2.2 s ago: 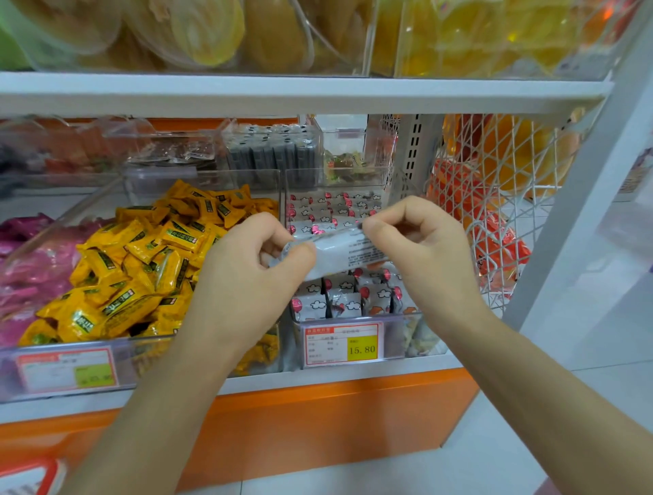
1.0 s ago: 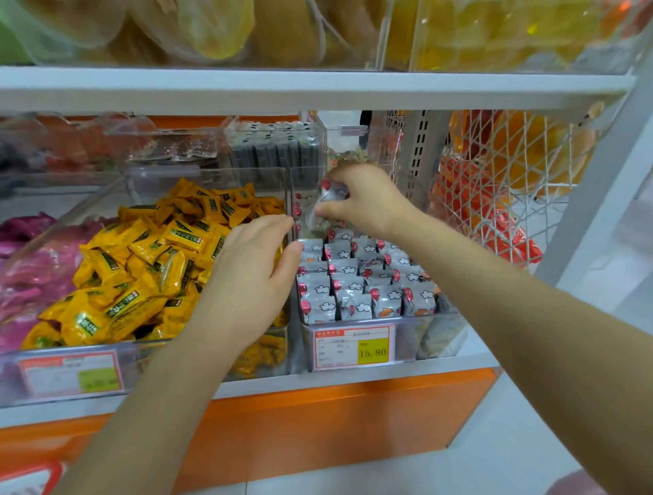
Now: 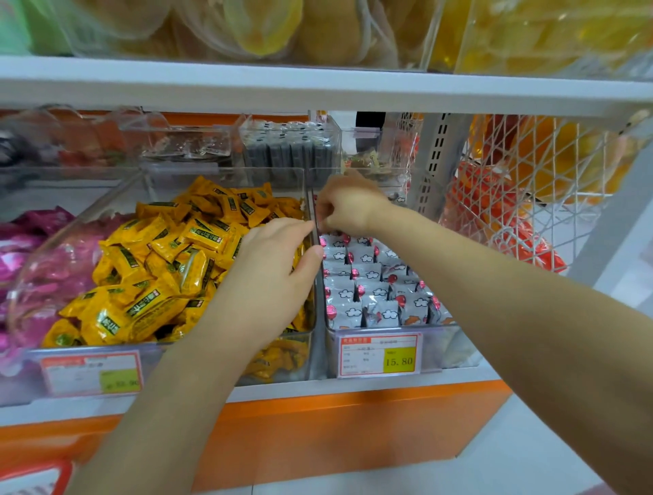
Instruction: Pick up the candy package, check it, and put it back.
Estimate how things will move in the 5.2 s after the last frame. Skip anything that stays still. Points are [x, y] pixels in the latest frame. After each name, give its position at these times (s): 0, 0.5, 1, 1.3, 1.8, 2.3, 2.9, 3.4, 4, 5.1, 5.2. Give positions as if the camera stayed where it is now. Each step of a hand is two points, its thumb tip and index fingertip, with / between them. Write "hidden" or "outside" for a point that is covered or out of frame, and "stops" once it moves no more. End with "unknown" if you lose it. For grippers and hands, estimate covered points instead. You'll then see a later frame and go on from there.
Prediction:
silver cartoon candy package: hidden [370, 201] [377, 234] [361, 233] [364, 228] [374, 244] [384, 260] [383, 259] [382, 262] [343, 205] [335, 215]
left hand: [316, 238]/[313, 208] [310, 234]/[306, 204] [323, 228]/[338, 226] [293, 208]/[310, 239] [305, 221]/[327, 205] [331, 223]/[341, 200] [344, 242]/[361, 236] [355, 234]/[364, 232] [338, 232]/[360, 220] [314, 231]/[316, 207] [314, 229]/[316, 206]
right hand: [316, 215]/[320, 219] [407, 159]/[406, 163] [426, 208]/[423, 224] [412, 214]/[402, 229] [416, 220]/[419, 213] [402, 238]/[393, 216] [409, 225]/[417, 244] [399, 229]/[408, 251] [420, 248]/[409, 261] [323, 207]/[337, 185] [319, 218]/[330, 198]

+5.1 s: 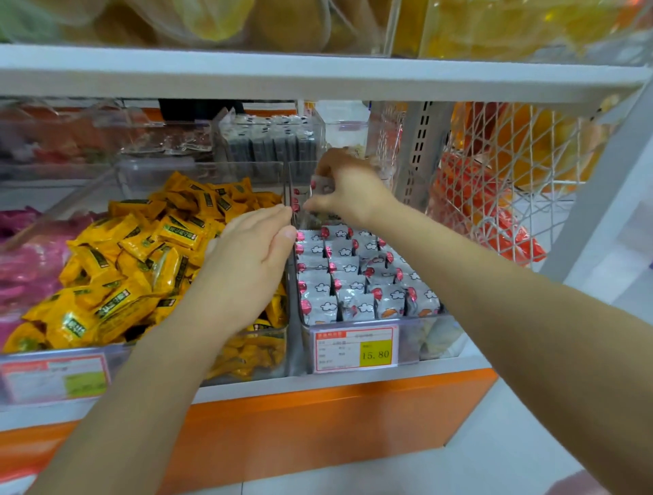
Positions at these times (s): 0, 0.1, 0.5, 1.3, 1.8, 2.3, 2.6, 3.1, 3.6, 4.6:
silver cartoon candy package: hidden hidden hidden hidden [335, 168] [347, 226] [319, 219] [340, 230] [342, 241] [353, 255]
left hand: [287, 225]/[290, 201] [287, 223]/[290, 200] [288, 221]/[291, 199] [285, 222]/[289, 200] [277, 222]/[278, 198] [290, 218]/[301, 244] [242, 198]/[269, 221] [276, 217]/[291, 232] [305, 218]/[305, 206] [309, 232]/[312, 253]
right hand: [299, 201]/[313, 179] [296, 212]/[308, 191] [317, 197]/[309, 212] [308, 202]/[309, 208] [370, 143]/[365, 149] [392, 215]/[394, 224] [383, 240]/[379, 234] [398, 223]/[396, 221] [390, 244]/[384, 211] [387, 218]/[373, 241]

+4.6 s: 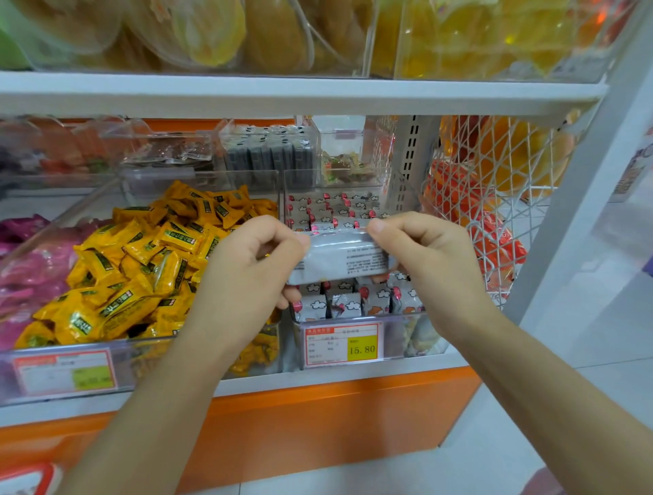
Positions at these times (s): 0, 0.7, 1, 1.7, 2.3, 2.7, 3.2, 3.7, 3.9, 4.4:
silver cartoon candy package: [340, 256] [394, 212] [419, 189] [321, 185] [298, 203] hidden hidden hidden hidden hidden
silver cartoon candy package: hidden hidden hidden hidden hidden hidden hidden [299, 200] [307, 187] [357, 230]
left hand: [300, 235]/[302, 255] [318, 231]/[310, 197] [373, 215]/[331, 192] [366, 236]/[322, 225] [293, 228]/[275, 199] [299, 229]/[276, 200] [298, 231]/[277, 202] [298, 231]/[279, 203] [294, 228]/[276, 202] [292, 241]/[286, 218]
right hand: [371, 222]/[359, 243] [406, 206]/[422, 199] [427, 187]/[442, 183] [330, 180]/[334, 170] [289, 205]/[296, 194] [305, 192]/[298, 206] [290, 190]/[293, 195] [299, 183]/[299, 192] [320, 162]/[318, 174] [398, 198]/[399, 211]

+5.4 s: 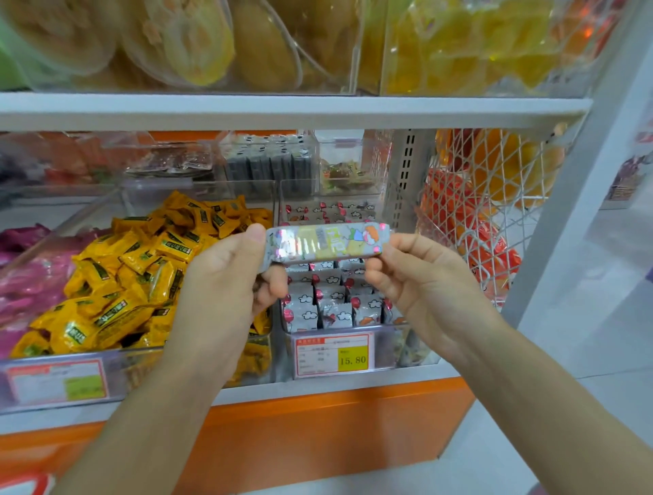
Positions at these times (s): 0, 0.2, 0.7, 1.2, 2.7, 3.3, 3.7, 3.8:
silver cartoon candy package: [326, 243] [331, 244] [335, 247] [347, 266] [323, 252] [333, 196] [301, 198] [291, 209]
left hand: [257, 223]/[296, 263] [277, 237]/[308, 240] [275, 236]/[290, 203] [317, 275]/[325, 235] [279, 231]/[298, 240] [303, 246]/[280, 206] stops
right hand: [379, 249]/[383, 247] [391, 240]/[385, 230] [378, 247]/[377, 226] [380, 237]/[383, 258] [353, 278]/[344, 237] [341, 181]/[350, 174] [289, 197]/[296, 183] [284, 206]/[290, 201]

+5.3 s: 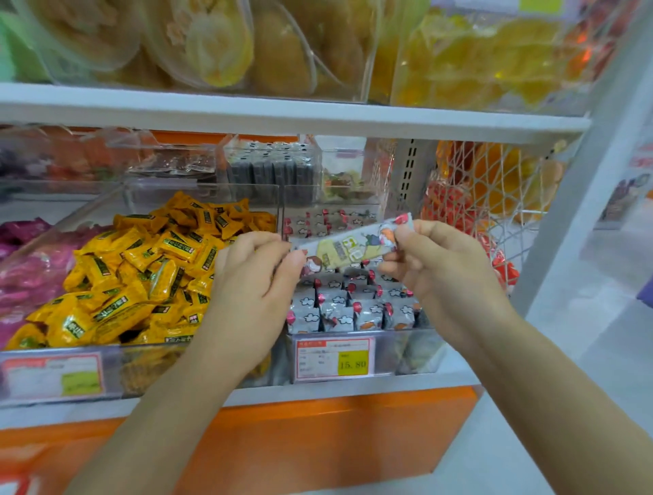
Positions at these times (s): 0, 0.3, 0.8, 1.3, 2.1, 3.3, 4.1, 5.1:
silver cartoon candy package: [349, 246] [328, 241] [332, 241] [338, 252] [356, 274] [334, 287] [324, 266] [307, 181]
left hand: [296, 247]/[302, 251] [263, 225]/[292, 249] [260, 227]/[272, 264] [284, 236]/[303, 236] [331, 275]/[332, 251] [323, 251]/[304, 292] [296, 233]/[276, 284] [311, 245]/[290, 209]
right hand: [394, 230]/[399, 244] [393, 243]/[379, 243] [388, 244]/[382, 244] [380, 247]/[378, 239] [381, 242]/[382, 265] [361, 253]/[353, 272] [349, 283]/[343, 234] [307, 169]/[314, 152]

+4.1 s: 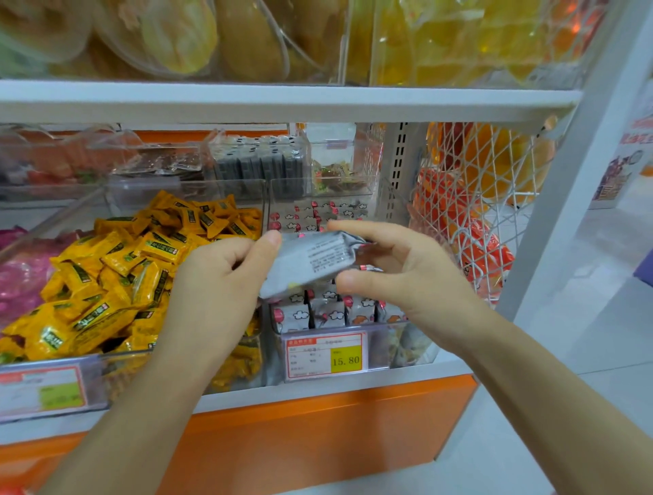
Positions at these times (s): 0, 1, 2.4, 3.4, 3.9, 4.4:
silver cartoon candy package: [309, 261] [293, 174] hidden hidden hidden hidden
silver cartoon candy package: hidden hidden [341, 276] [332, 227] [328, 226] [324, 224]
left hand: [277, 228]/[261, 282] [297, 239]/[275, 203] [294, 269]/[286, 227] [267, 226]/[288, 240] unknown
right hand: [335, 277]/[327, 226] [292, 161]/[298, 143] [361, 236]/[363, 242] [392, 204]/[394, 216] unknown

